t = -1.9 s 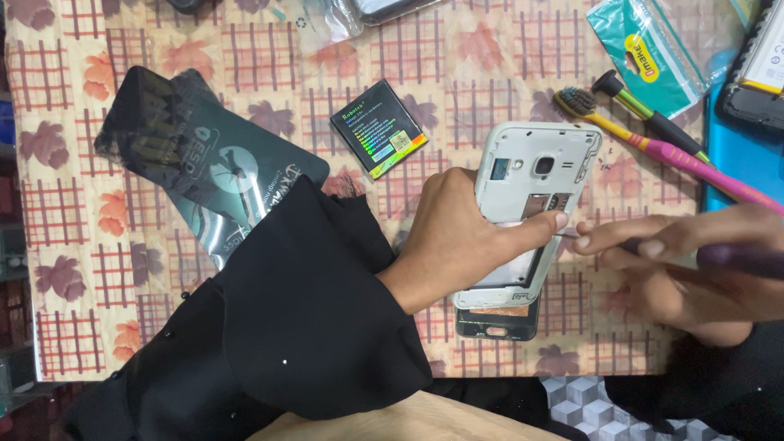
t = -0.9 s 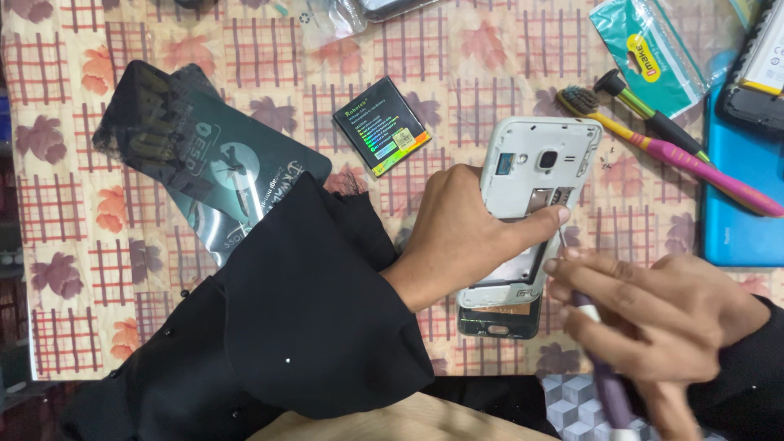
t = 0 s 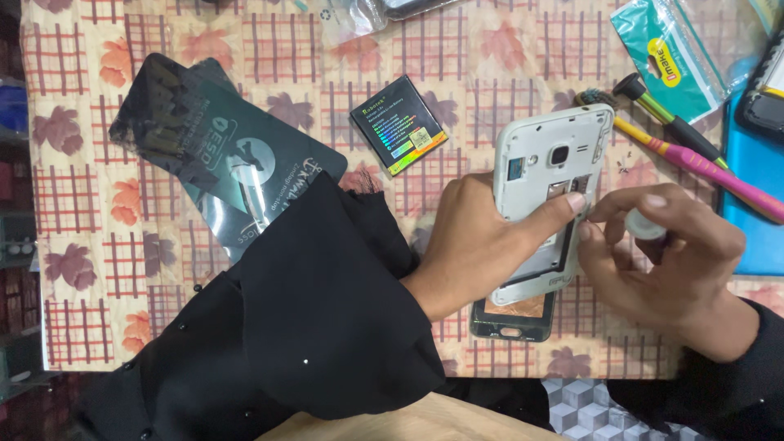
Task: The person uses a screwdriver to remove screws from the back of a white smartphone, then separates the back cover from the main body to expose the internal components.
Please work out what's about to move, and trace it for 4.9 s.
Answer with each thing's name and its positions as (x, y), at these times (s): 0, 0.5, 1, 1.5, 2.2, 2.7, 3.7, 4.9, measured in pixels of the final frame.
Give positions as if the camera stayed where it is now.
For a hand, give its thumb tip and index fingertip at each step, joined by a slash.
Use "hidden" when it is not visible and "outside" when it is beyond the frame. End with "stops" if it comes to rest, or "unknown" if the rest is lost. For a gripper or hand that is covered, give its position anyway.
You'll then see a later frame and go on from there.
white smartphone body: (549, 202) (560, 189) (565, 198) (557, 204) (555, 190) (580, 179) (499, 114) (536, 212)
purple and white screwdriver: (643, 233) (654, 249) (648, 245) (672, 213) outside (771, 213) hidden (714, 287)
copper-backed phone display panel: (514, 306) (514, 306) (514, 306) (514, 306) (514, 306) (514, 306) (492, 284) (477, 308)
left hand: (571, 204)/(563, 194) (582, 217)/(568, 190) (586, 231)/(578, 198) (582, 222)/(575, 187) (549, 189)/(577, 174) (558, 180)/(588, 146) (527, 130)/(524, 110) (563, 219)/(543, 202)
right hand: (604, 237)/(659, 214) (584, 234)/(655, 205) (575, 237)/(673, 214) (601, 217)/(689, 170) (729, 185)/outside (727, 200)/outside (539, 284)/(546, 200) (693, 287)/(656, 266)

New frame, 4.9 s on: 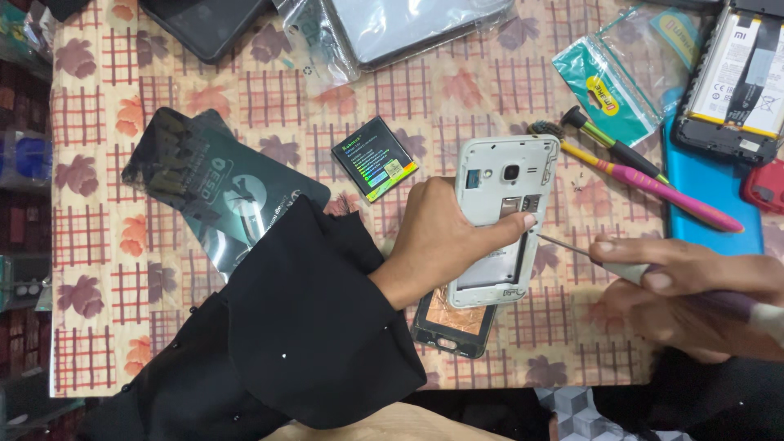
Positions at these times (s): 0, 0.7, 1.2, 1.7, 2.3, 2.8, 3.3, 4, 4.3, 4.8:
purple and white screwdriver: (680, 285) (676, 289) (656, 292) (645, 294) (648, 289) (669, 274) (665, 292) (663, 296) (662, 300) (660, 240)
right hand: (662, 287)/(627, 270) (632, 316)/(631, 271) (592, 322)/(623, 281) (609, 305)/(617, 257) (593, 305)/(602, 271) (595, 296)/(650, 256) (612, 272)/(631, 270) (619, 278)/(634, 279) (623, 267)/(639, 284) (611, 259)/(618, 240)

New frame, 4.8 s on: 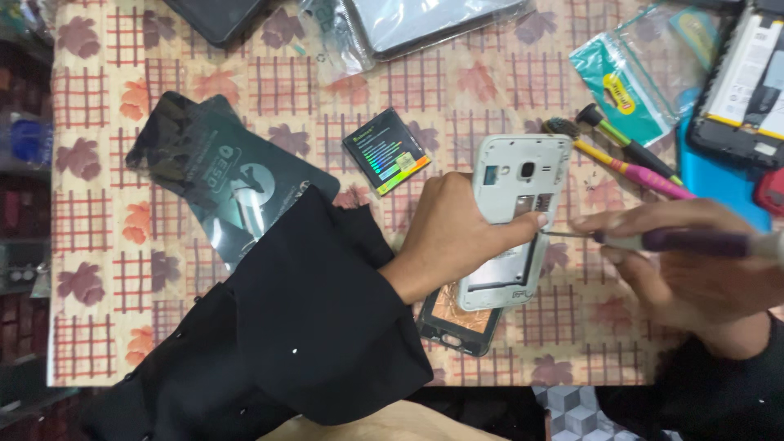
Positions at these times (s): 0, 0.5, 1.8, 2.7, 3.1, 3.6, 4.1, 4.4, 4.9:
white smartphone body: (514, 220) (512, 212) (512, 210) (514, 211) (515, 210) (524, 204) (570, 250) (573, 267) (584, 292)
purple and white screwdriver: (674, 241) (540, 325) (683, 243) (682, 189) (699, 207) (644, 239) (682, 268) (674, 278) (684, 299)
left hand: (535, 219)/(522, 204) (534, 211)/(516, 199) (535, 213)/(522, 199) (534, 215)/(524, 200) (536, 214)/(529, 197) (534, 210)/(535, 186) (584, 303)/(571, 227) (583, 317)/(574, 236) (576, 323)/(579, 254)
right hand: (622, 258)/(630, 240) (545, 402)/(546, 291) (620, 235)/(621, 229) (634, 208)/(655, 191) (650, 224)/(665, 209) (572, 229)/(646, 208) (583, 251)/(679, 234) (587, 256)/(684, 240) (588, 292)/(631, 252)

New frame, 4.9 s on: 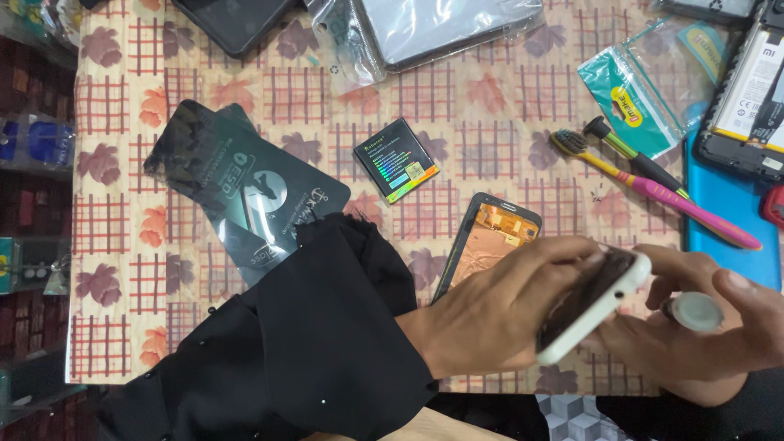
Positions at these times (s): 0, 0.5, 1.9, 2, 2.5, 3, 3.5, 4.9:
white smartphone body: (590, 304) (582, 295) (548, 228) (536, 197) (564, 235) (564, 238) (523, 195) (532, 235)
purple and white screwdriver: (690, 311) (676, 318) (758, 274) (759, 289) (781, 273) outside (712, 222) (687, 277)
left hand: (582, 334)/(586, 265) (581, 326)/(578, 257) (556, 254)/(557, 211) (547, 234)/(550, 202) (563, 252)/(563, 242) (570, 256)/(576, 241) (528, 187)/(534, 173) (551, 236)/(542, 211)
right hand: (593, 301)/(637, 263) (587, 313)/(611, 266) (700, 290)/(735, 256) (738, 308)/(724, 284) (762, 327)/(752, 310) (781, 250)/outside (669, 200)/(766, 181) (645, 275)/(653, 251)

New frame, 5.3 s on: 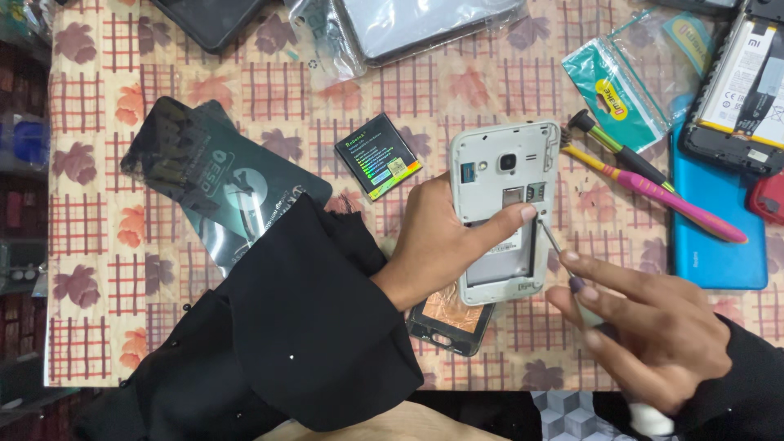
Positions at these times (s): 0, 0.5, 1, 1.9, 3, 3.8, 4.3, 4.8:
purple and white screwdriver: (600, 331) (686, 233) (659, 290) (715, 223) (692, 241) (727, 172) (666, 197) (664, 201)
right hand: (597, 326)/(596, 297) (644, 234)/(667, 226) (628, 313)/(649, 317) (680, 227)/(693, 212) (638, 257)/(656, 255) (700, 169)/(715, 163) (593, 192)/(602, 177) (593, 187)/(597, 179)

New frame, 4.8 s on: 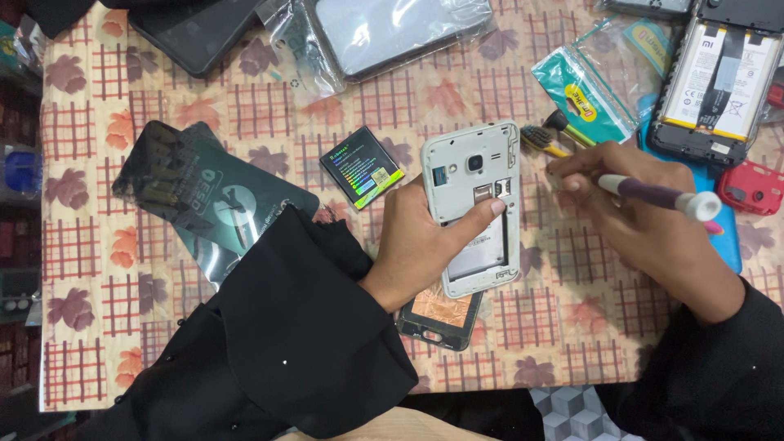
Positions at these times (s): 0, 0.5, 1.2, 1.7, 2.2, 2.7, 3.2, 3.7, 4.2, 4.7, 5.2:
white smartphone body: (474, 208) (473, 205) (479, 227) (503, 256) (506, 262) (507, 260) (505, 262) (501, 258) stops
purple and white screwdriver: (631, 189) (694, 178) (709, 147) (700, 204) (663, 283) (658, 277) (650, 279) (648, 267) (650, 271) (641, 272) (635, 280)
left hand: (495, 209)/(488, 191) (475, 182)/(485, 181) (466, 184)/(486, 184) (499, 220)/(500, 227) (513, 232)/(508, 233) (517, 229)/(508, 234) (513, 229)/(501, 237) (511, 225)/(505, 228) stops
right hand: (565, 181)/(568, 173) (640, 163)/(604, 187) (716, 170)/(669, 171) (676, 218)/(691, 184) (661, 303)/(637, 254) (644, 247)/(593, 247) (620, 287)/(664, 255) (624, 302)/(653, 254) (633, 286)/(662, 261) (622, 282)/(627, 237) (647, 311)/(637, 259)

